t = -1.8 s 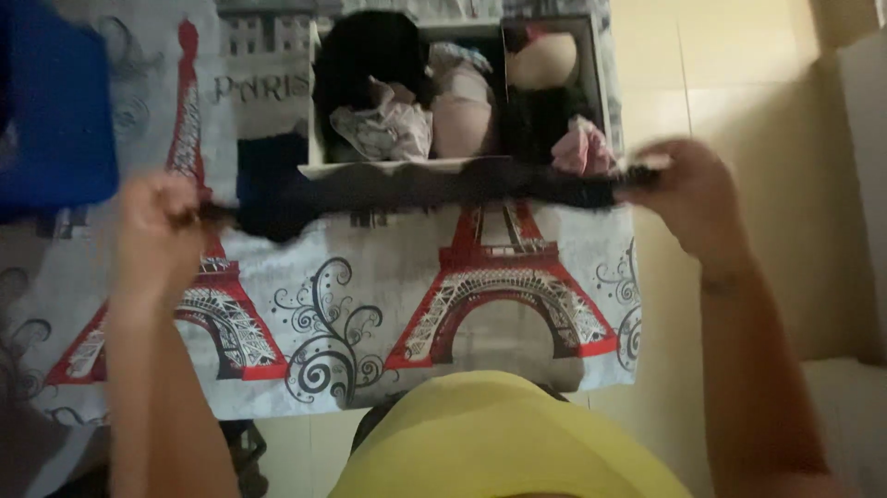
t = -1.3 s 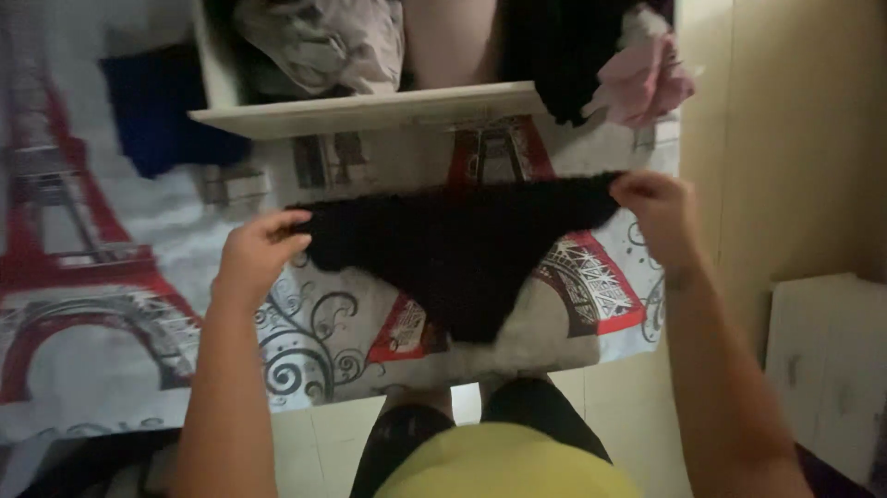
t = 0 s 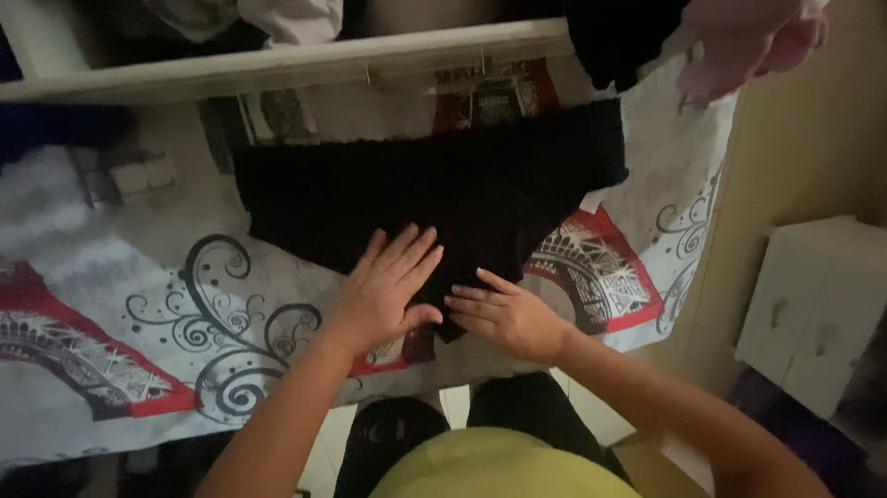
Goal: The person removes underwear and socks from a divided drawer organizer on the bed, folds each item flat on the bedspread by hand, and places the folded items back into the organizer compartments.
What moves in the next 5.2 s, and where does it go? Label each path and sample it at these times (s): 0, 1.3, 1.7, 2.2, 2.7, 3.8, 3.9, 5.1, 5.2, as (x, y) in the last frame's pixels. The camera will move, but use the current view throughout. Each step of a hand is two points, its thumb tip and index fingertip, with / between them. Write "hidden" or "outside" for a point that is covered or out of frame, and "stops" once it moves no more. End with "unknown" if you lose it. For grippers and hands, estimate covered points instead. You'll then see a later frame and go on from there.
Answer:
black panties: (443, 205) (379, 196) (369, 191) (380, 205) (433, 173) (286, 215) (223, 202) (150, 201) (151, 188)
left hand: (441, 314)/(437, 249) (414, 207)/(398, 175) (399, 221)/(384, 186) (270, 215)/(262, 200) (438, 242)/(433, 195) (211, 243)/(196, 205) (142, 235)/(117, 192) (20, 215)/outside (37, 193)/(1, 165)
right hand: (481, 333)/(453, 313) (445, 243)/(447, 203) (422, 222)/(416, 177) (432, 231)/(422, 196) (469, 202)/(469, 170) (305, 214)/(313, 181) (241, 206)/(247, 165) (157, 217)/(136, 179) (139, 206)/(107, 167)

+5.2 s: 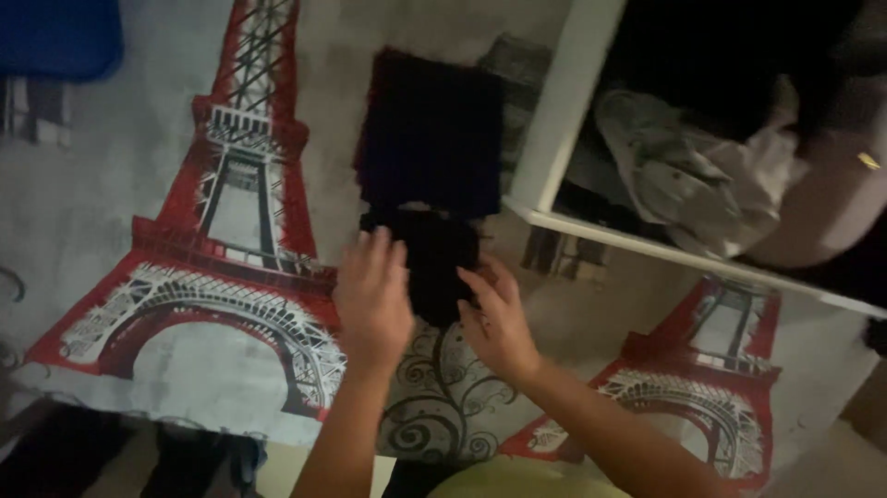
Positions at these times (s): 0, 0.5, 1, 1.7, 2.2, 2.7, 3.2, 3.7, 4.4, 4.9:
left hand: (402, 269)/(395, 244) (607, 324)/(602, 276) outside (870, 257)/(884, 198) outside outside outside outside outside outside
right hand: (462, 301)/(462, 268) (713, 495)/(739, 483) outside outside outside outside outside outside outside outside

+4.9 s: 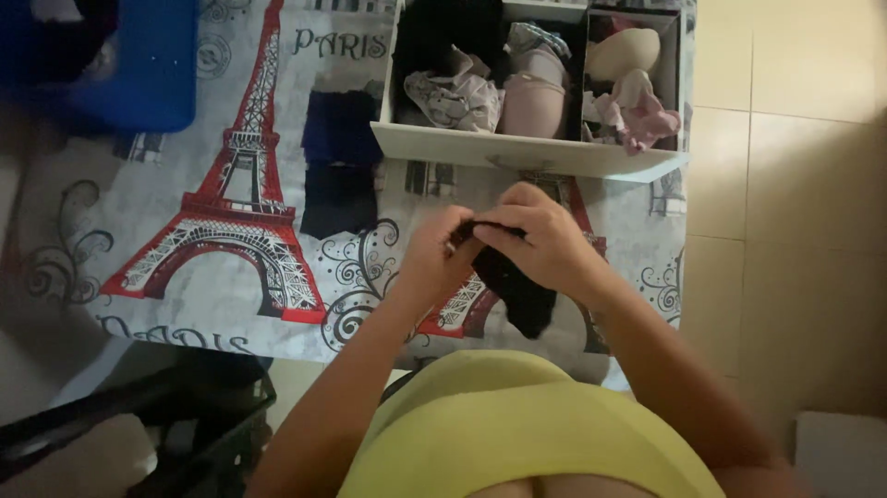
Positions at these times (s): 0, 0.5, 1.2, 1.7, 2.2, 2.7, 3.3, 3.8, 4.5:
black lace panties: (516, 284) (491, 210) (468, 145) (466, 132) (501, 158) (469, 179) (520, 208) (469, 205) (454, 103)
left hand: (484, 244)/(482, 225) (426, 189)/(426, 168) (387, 146)/(364, 116) (295, 110)/(319, 107) (482, 183)/(474, 164) (429, 133)/(427, 142) (456, 149)/(457, 145) (385, 154)/(383, 155) (314, 108)/(292, 103)
right hand: (484, 236)/(480, 220) (551, 207)/(541, 193) (583, 119)/(582, 96) (625, 124)/(614, 100) (531, 176)/(503, 97) (554, 124)/(547, 142) (503, 142)/(509, 171) (551, 224)/(552, 208) (617, 138)/(597, 113)

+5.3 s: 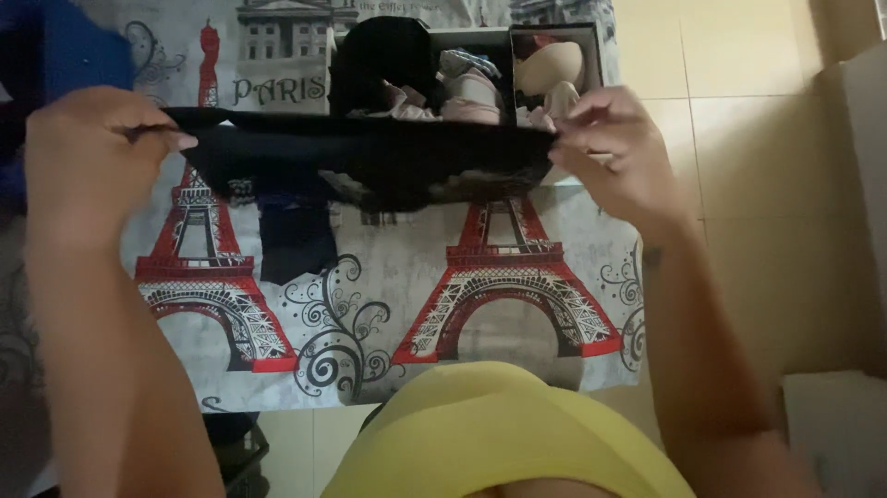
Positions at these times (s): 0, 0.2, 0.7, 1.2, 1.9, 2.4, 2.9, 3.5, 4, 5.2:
black panties: (297, 243) (297, 243) (297, 243) (297, 243) (297, 243) (297, 243) (297, 243) (297, 243) (297, 243) (391, 236)
black lace panties: (374, 159) (419, 171) (435, 196) (478, 269) (469, 280) (476, 280) (473, 293) (509, 285) (470, 288) (475, 295)
left hand: (179, 132)/(169, 132) (195, 148)/(189, 140) (294, 202)/(293, 190) (389, 327)/(393, 317) (395, 323)/(394, 317) (400, 312)/(401, 304) (401, 315)/(397, 290) (487, 293)/(481, 268) (466, 293)/(467, 288) (366, 244)/(376, 246)
right hand: (556, 152)/(560, 149) (594, 173)/(599, 183) (581, 185)/(586, 167) (563, 304)/(562, 293) (479, 238)/(487, 237) (476, 223)/(484, 216) (479, 306)/(471, 296) (546, 289)/(570, 270) (487, 297)/(481, 282) (367, 247)/(381, 213)

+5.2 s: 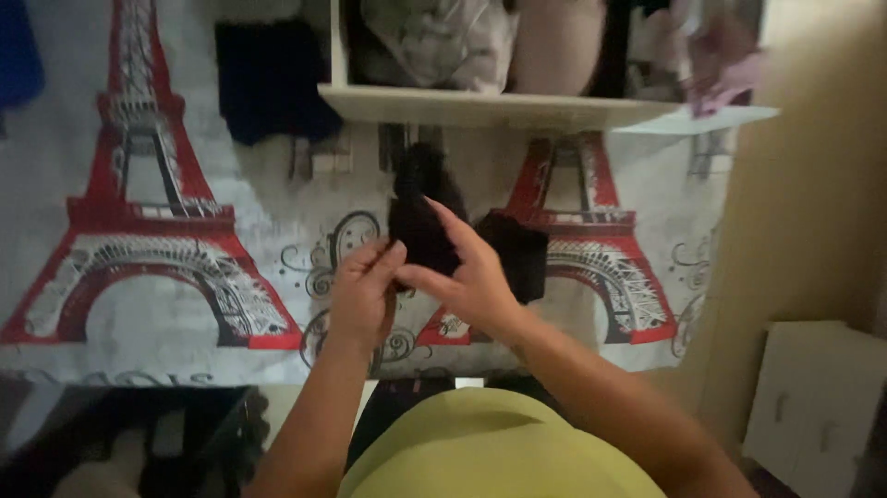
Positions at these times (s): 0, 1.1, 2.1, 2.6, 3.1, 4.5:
black panties: (423, 214) (625, 143) (380, 161) (305, 320) (273, 323) (368, 221)
left hand: (396, 247)/(408, 246) (347, 87)/(389, 82) unknown
right hand: (404, 271)/(421, 204) outside (654, 144)/(719, 127) (530, 277)/(530, 235) (582, 260)/(564, 252) (475, 151)/(485, 157)

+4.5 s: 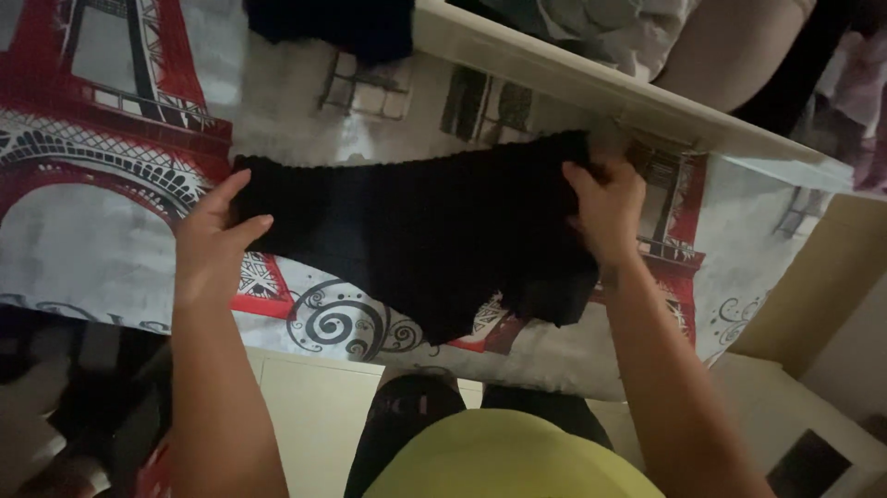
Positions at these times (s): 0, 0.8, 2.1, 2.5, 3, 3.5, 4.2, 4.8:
black panties: (423, 228) (415, 215) (407, 198) (419, 196) (344, 11) outside outside outside
black lace panties: (550, 290) (550, 290) (550, 290) (550, 290) (550, 290) (550, 290) (557, 270) (527, 256)
left hand: (269, 221)/(252, 174) (266, 236)/(251, 207) (384, 217)/(383, 208) (388, 203)/(363, 214) outside outside (523, 236)/(511, 226) (524, 262)/(533, 247)
right hand: (565, 169)/(569, 176) (468, 284)/(446, 265) (419, 244)/(407, 207) (445, 194)/(481, 153) (376, 59)/outside (364, 73)/(382, 17) (619, 270)/(618, 263) (587, 272)/(573, 248)

